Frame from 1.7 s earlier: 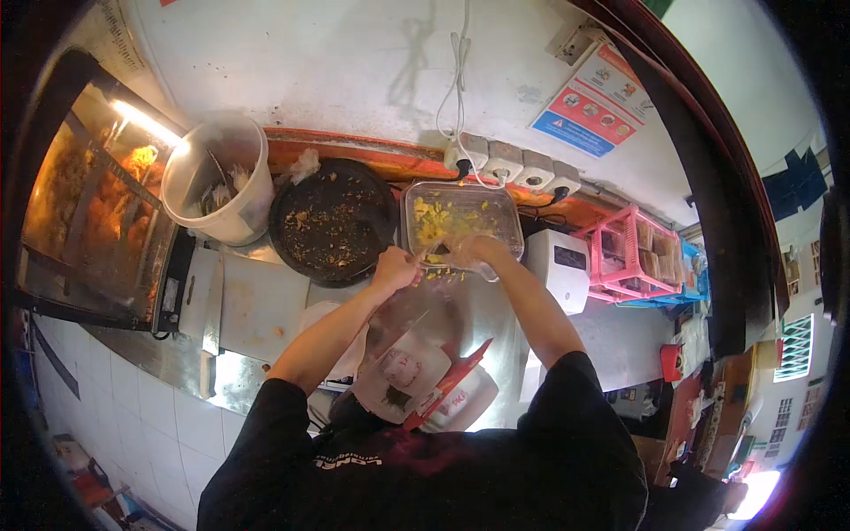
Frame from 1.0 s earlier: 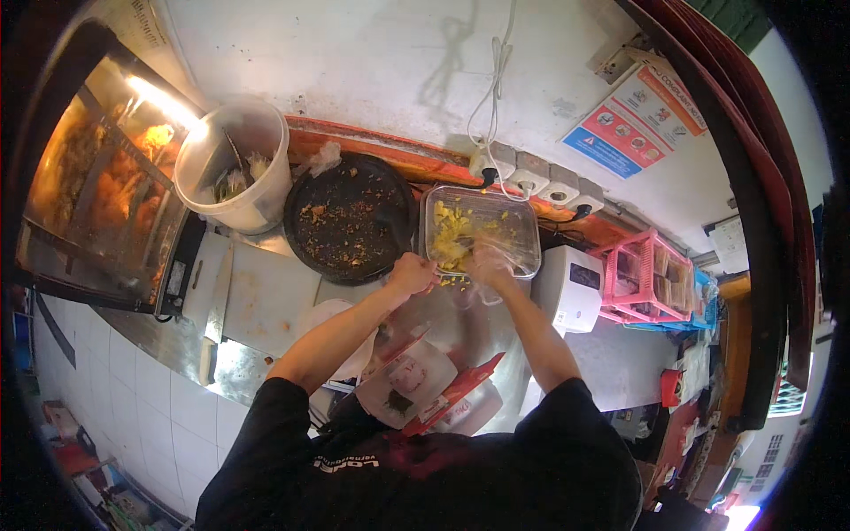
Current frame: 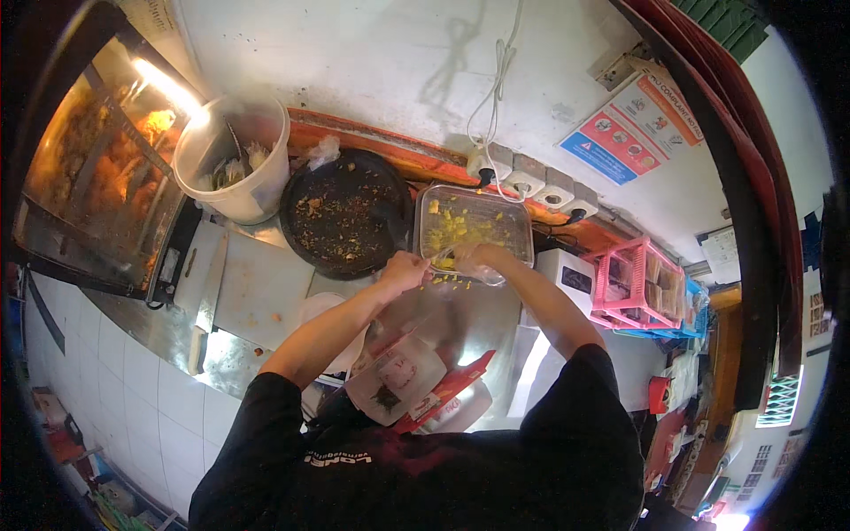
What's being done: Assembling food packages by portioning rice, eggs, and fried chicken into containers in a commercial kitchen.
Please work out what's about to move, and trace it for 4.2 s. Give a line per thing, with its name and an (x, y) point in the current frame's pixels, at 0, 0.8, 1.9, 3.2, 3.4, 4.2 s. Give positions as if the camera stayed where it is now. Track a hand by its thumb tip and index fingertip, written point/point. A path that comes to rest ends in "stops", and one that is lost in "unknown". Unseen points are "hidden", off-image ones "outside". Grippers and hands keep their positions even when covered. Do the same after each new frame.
metal tray with egg scraps: (474, 231) (474, 231) (474, 231) (480, 239) (471, 251) (357, 245)
small black scoop: hidden (469, 255) (468, 415) (547, 279) (557, 307) (505, 313)
left hand: (428, 259)/(428, 271) (406, 286)/(407, 290) (359, 404)/(358, 399) (448, 266)/(432, 269) (425, 269)/(410, 267) (436, 306)/(446, 297)
right hand: (461, 264)/(451, 262) (462, 267)/(466, 247) (466, 425)/(473, 408) (545, 277)/(542, 295) (554, 304)/(548, 314) (536, 350)/(537, 345)

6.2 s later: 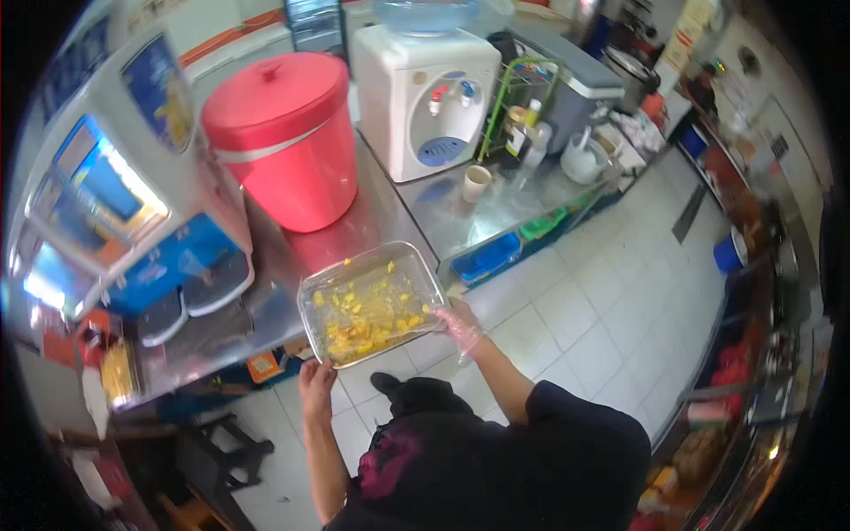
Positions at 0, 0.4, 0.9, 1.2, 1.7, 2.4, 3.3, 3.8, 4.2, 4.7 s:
metal tray with egg scraps: (372, 304) (452, 422) (183, 505) (142, 471) (116, 452) (101, 444) hidden hidden hidden hidden
metal tray full of scrambled eggs: (120, 372) (120, 372) (120, 372) (135, 405) (144, 439) (169, 522) outside outside outside hidden
left hand: (331, 357)/(329, 356) (386, 416)/(398, 413) (155, 456)/(160, 453) (139, 435)/(148, 437) (157, 471)/(159, 464) outside outside outside outside unknown
right hand: (439, 312)/(437, 305) (548, 359)/(536, 353) (350, 456)/(340, 448) (290, 474)/(293, 454) (247, 470)/(252, 453) (200, 429)/(202, 426) outside outside outside unknown

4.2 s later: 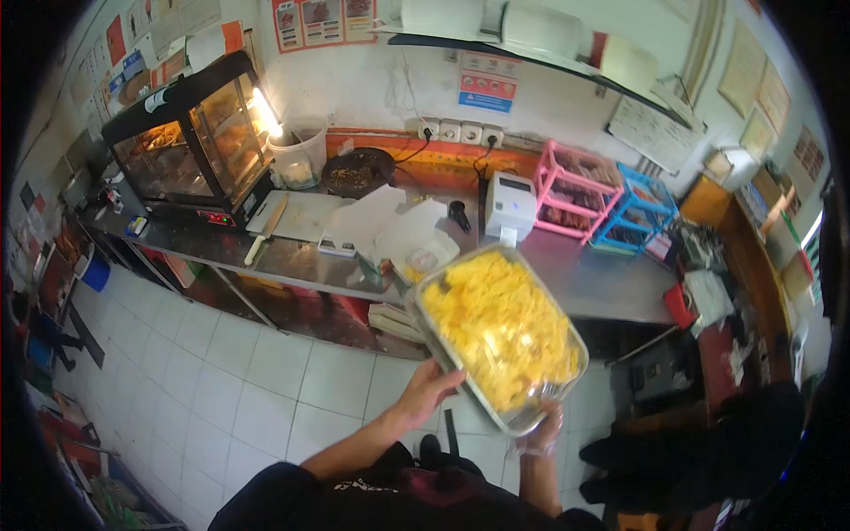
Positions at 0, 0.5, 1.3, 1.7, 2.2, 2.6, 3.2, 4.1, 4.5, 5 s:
metal tray full of scrambled eggs: (499, 335) (468, 152) (439, 179) (430, 168) stops
small black scoop: (458, 212) (458, 212) (458, 212) (461, 209) (453, 195) (439, 193) (432, 181) (438, 178) (468, 160) (405, 202)
left hand: (462, 373)/(469, 358) (331, 191)/(330, 186) (401, 135)/(405, 134) (423, 183)/(423, 180) (421, 180)/(420, 177) (416, 173)/(417, 170) (421, 168)/(420, 168) (415, 165)/(415, 161) (303, 204)/(297, 201) (385, 248)/(379, 245)
right hand: (544, 402)/(540, 376) (518, 171)/(512, 166) (473, 177)/(475, 179) (464, 206)/(476, 210) (455, 193)/(454, 197) (437, 195)/(436, 196) (436, 184)/(439, 176) (435, 180)/(439, 178) (466, 156)/(469, 171) (407, 197)/(403, 212)

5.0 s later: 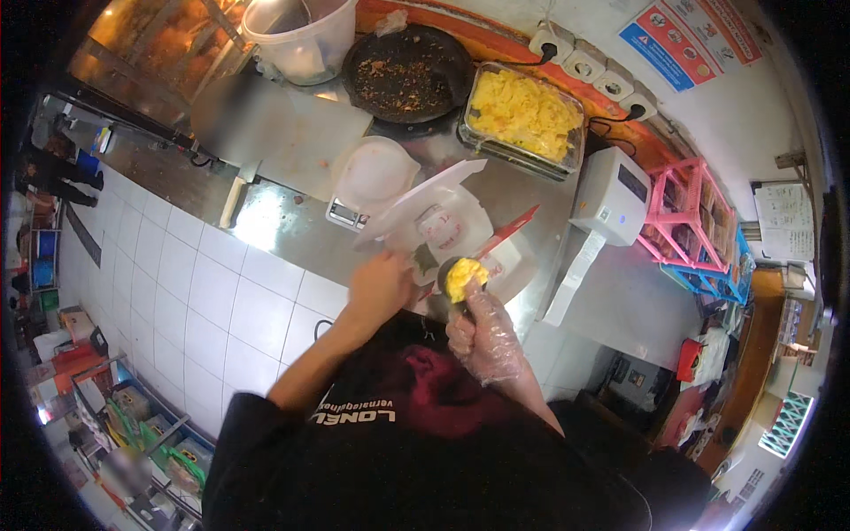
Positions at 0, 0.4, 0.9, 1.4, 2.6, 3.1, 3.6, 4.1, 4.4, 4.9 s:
small black scoop: (462, 280) (445, 262) (416, 270) (423, 268) (527, 108) stops
red and white takeaway box with rice: (499, 265) (499, 265) (499, 265) (499, 265) (499, 265) (499, 265) (500, 275) (485, 286) stops
left hand: (412, 276)/(404, 263) (411, 257)/(411, 251) (412, 251)/(408, 253) (386, 252)/(384, 253) (317, 361)/(315, 363) (298, 226)/(295, 208) (393, 261)/(407, 233) (419, 307)/(420, 288) (408, 298)/(405, 282) (263, 444)/(249, 436)
right hand: (467, 283)/(453, 295) (461, 272)/(440, 296) (422, 276)/(418, 274) (413, 286)/(449, 269) (577, 141)/(575, 136) (527, 296)/(537, 298) (510, 293)/(521, 290) (457, 229)/(459, 224) (469, 214)/(475, 188) (195, 425)/(192, 349)

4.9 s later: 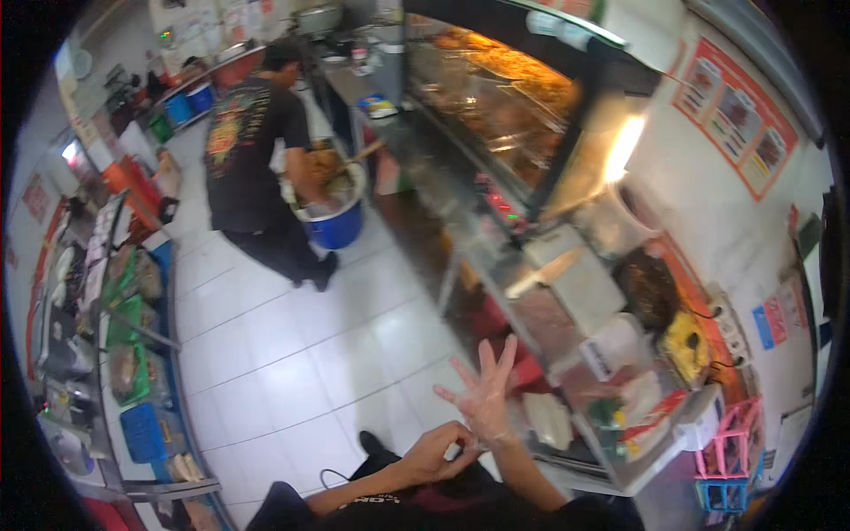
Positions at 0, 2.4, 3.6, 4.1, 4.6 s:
steel pan lid: hidden (383, 36) (391, 48) (341, 48) (336, 71)
left hand: (481, 456)/(470, 442) (255, 114)/(252, 117) (392, 46)/(397, 46) (343, 49)/(349, 51) (333, 74)/(340, 74)
right hand: (455, 397)/(511, 339) (282, 179)/(281, 181) (303, 97)/(303, 100) (338, 73)/(337, 77) (351, 79)/(350, 80)

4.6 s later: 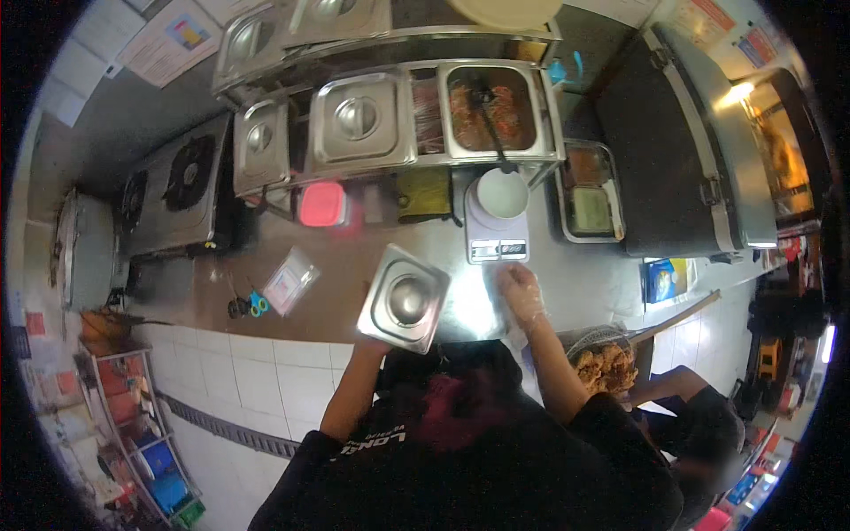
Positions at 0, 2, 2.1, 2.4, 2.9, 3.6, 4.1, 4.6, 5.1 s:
steel pan lid: (404, 299) (421, 275) stops
small clear plastic bag: hidden (361, 285) (367, 287) (400, 278) (386, 272) (391, 296) (394, 300) (386, 277) (399, 285)
left hand: (408, 310)/(399, 286) (336, 289)/(332, 272) (359, 289)/(355, 271) (394, 292)/(390, 261) (380, 287)/(375, 272) (393, 297)/(372, 295) (388, 308)/(375, 290) (412, 277)/(397, 261) (410, 300)/(409, 261)
right hand: (497, 270)/(495, 274) (377, 292)/(377, 274) (371, 300)/(370, 280) (415, 282)/(417, 266) (418, 252)/(452, 233) (401, 293)/(405, 287) (413, 280)/(419, 274) (389, 305)/(404, 291) (417, 301)/(422, 279)

